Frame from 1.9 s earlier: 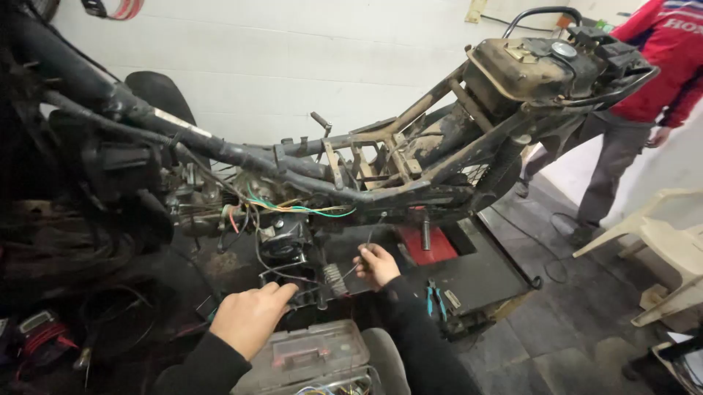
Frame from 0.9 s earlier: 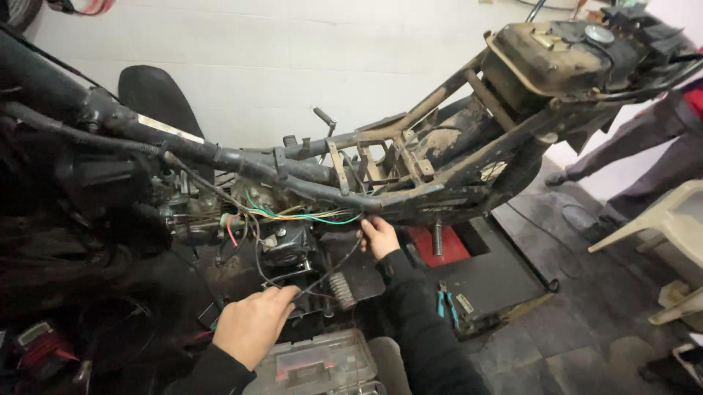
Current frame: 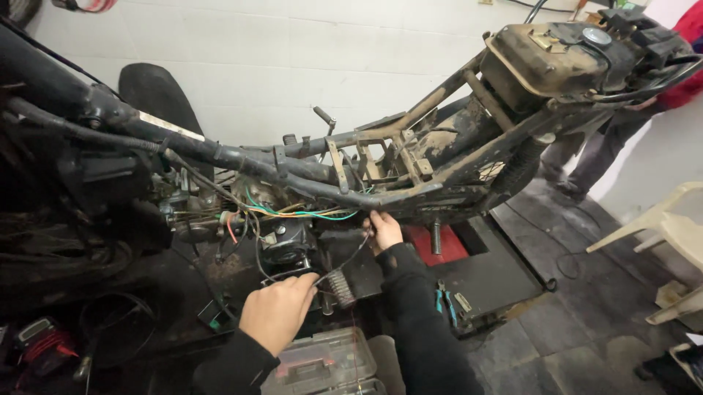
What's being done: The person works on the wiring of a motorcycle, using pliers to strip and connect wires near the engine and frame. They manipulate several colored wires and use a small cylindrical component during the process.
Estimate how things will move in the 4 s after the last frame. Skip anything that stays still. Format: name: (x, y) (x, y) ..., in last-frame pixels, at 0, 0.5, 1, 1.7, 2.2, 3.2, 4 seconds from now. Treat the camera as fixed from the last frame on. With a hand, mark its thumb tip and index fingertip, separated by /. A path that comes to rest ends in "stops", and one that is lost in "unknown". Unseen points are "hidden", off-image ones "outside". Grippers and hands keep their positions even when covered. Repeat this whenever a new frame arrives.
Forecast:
black sleeved cable: (348, 260) (341, 239) (336, 237) (393, 147) (393, 147) (391, 146) (351, 206)
left hand: (314, 292)/(312, 281) (308, 261)/(297, 265) (310, 262)/(299, 263) (355, 232)/(349, 214) (358, 220)/(348, 219) (349, 212)/(336, 218) (349, 207)/(338, 219)
right hand: (373, 211)/(369, 215) (381, 219)/(382, 219) (406, 149)/(402, 141) (420, 134)/(428, 131) (415, 133)/(426, 133) (408, 142)/(411, 133) (363, 180)/(362, 180)

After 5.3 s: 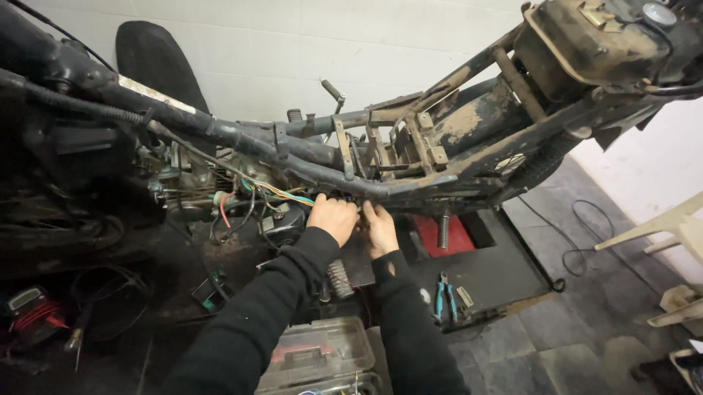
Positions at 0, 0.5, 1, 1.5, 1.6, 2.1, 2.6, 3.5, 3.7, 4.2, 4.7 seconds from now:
black electrical tape roll: (424, 295) (424, 295) (424, 295) (424, 295) (424, 295) (424, 295) (424, 295) (424, 295) (428, 297) (400, 261) (373, 278)
black sleeved cable: (360, 212) (361, 213) (359, 209) (357, 208) (357, 208) (360, 209) (362, 209) (359, 214) (358, 210) (362, 207) (339, 226)
left hand: (357, 216)/(347, 216) (350, 216)/(344, 219) (358, 214)/(346, 214) (351, 203)/(342, 205) (352, 203)/(342, 205) (349, 213)/(346, 215) (352, 215)/(348, 214) (348, 221)/(343, 215) (349, 219)/(342, 212) (353, 217)/(349, 202) (360, 278)/(363, 259)
right hand: (366, 201)/(361, 206) (370, 203)/(359, 207) (365, 203)/(360, 205) (362, 205)/(358, 206) (362, 204)/(358, 205) (375, 199)/(364, 204) (368, 199)/(365, 204) (466, 289)/(459, 287) (424, 299)/(437, 296) (395, 274)/(397, 267) (373, 296)/(372, 278)

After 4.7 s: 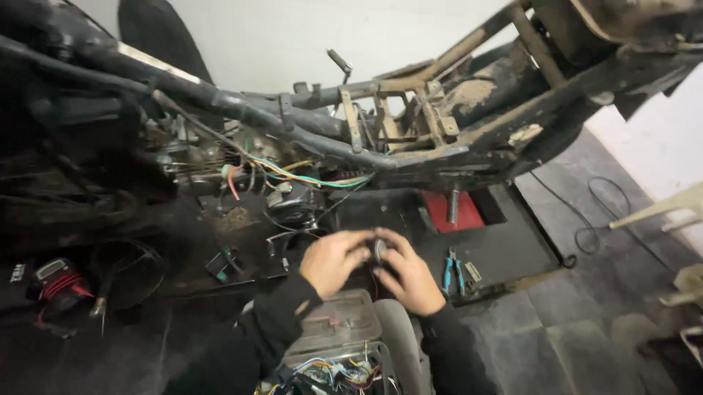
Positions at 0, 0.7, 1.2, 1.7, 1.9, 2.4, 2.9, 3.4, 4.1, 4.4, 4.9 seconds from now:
black electrical tape roll: (378, 250) (358, 301) (374, 252) (384, 186) (385, 182) (384, 184) (377, 190) (371, 187) (357, 164) (373, 166) (381, 174)
black sleeved cable: (344, 199) (344, 199) (344, 199) (372, 175) (375, 174) hidden hidden hidden hidden hidden hidden
bundle of colored wires: (304, 180) (304, 180) (304, 180) (301, 174) (301, 173) (302, 174) (300, 174) (299, 173) (290, 163) (293, 169) (295, 170)
left hand: (365, 251)/(368, 233) (344, 311)/(340, 305) (374, 257)/(363, 248) (369, 176)/(359, 174) (370, 173)/(361, 175) (367, 175)/(360, 174) (361, 181)/(357, 183) (368, 180)/(358, 183) (360, 183)/(349, 182) stops
right hand: (378, 269)/(377, 251) (358, 319)/(358, 295) (373, 255)/(374, 245) (383, 183)/(379, 191) (390, 177)/(382, 183) (388, 177)/(381, 182) (381, 181)/(374, 184) (364, 176)/(356, 181) (368, 175)/(361, 167) (375, 178)/(365, 171) (371, 178)/(384, 164)

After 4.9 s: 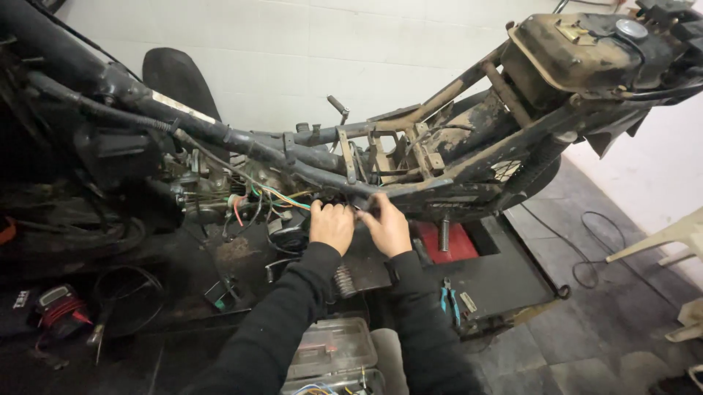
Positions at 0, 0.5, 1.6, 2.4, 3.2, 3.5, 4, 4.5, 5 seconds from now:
black electrical tape roll: (370, 204) (358, 231) (351, 203) (354, 203) (360, 223) (361, 226) (354, 231) (346, 203) (347, 203)
black sleeved cable: hidden (364, 213) (342, 228) (338, 235) hidden hidden hidden hidden (333, 235)
left hand: (351, 214)/(348, 216) (359, 218)/(347, 210) (342, 209)/(352, 198) (346, 206)/(346, 201) (347, 229)/(362, 214) (354, 218)/(359, 205) (349, 222)/(340, 220) (349, 220)/(342, 213) (339, 198)/(344, 196)
right hand: (364, 209)/(376, 196) (373, 225)/(353, 233) (352, 217)/(344, 209) (355, 210)/(353, 206) (365, 230)/(366, 225) (360, 228)/(362, 231) (364, 219)/(353, 226) (362, 212)/(357, 208) (362, 200)/(349, 202)

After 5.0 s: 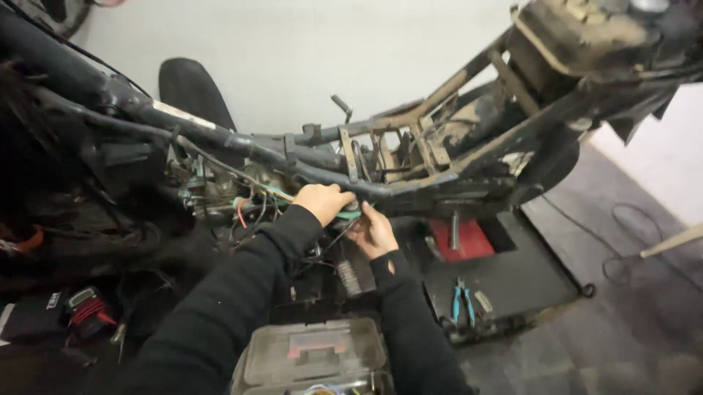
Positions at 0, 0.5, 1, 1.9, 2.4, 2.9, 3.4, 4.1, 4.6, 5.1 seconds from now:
black electrical tape roll: (350, 203) (350, 206) (372, 221) (351, 232) (344, 209) (351, 208) (355, 214) (354, 237) (350, 235) (342, 205)
left hand: (342, 199)/(347, 196) (340, 205)/(343, 198) (350, 214)/(366, 207) (354, 223)/(342, 225) (349, 222)/(342, 224) (348, 210)/(359, 201) (347, 211)/(353, 202) (344, 227)/(337, 223) (348, 230)/(335, 219) (340, 221)/(337, 211)
right hand: (366, 200)/(354, 202) (363, 207)/(359, 210) (367, 218)/(379, 207) (360, 230)/(349, 233) (365, 215)/(350, 219) (361, 209)/(345, 211) (361, 210)/(354, 207) (372, 225)/(357, 232) (352, 220)/(348, 222) (361, 208)/(345, 209)

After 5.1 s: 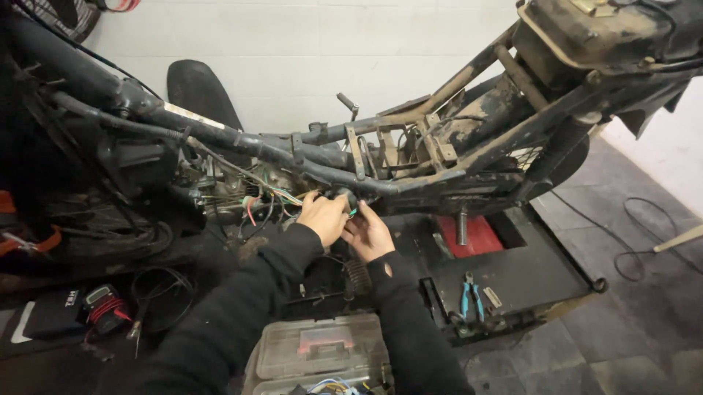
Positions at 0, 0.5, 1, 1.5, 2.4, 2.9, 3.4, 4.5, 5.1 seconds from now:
black electrical tape roll: (346, 201) (356, 202) (356, 225) (348, 228) (348, 195) (355, 225) (350, 219) (346, 197) (340, 229)
left hand: (344, 216)/(342, 206) (349, 202)/(348, 190) (352, 232)/(365, 210) (343, 214)/(335, 212) (364, 212)/(336, 192) (353, 252)/(363, 213) (343, 216)/(343, 205) (353, 215)/(341, 174) (326, 244)/(344, 212)
right hand: (365, 204)/(349, 204) (364, 206)/(352, 206) (363, 218)/(355, 217) (365, 215)/(345, 224) (365, 206)/(346, 202) (365, 205)/(354, 204) (365, 203)/(357, 209) (358, 206)/(353, 203) (357, 206)/(352, 207)

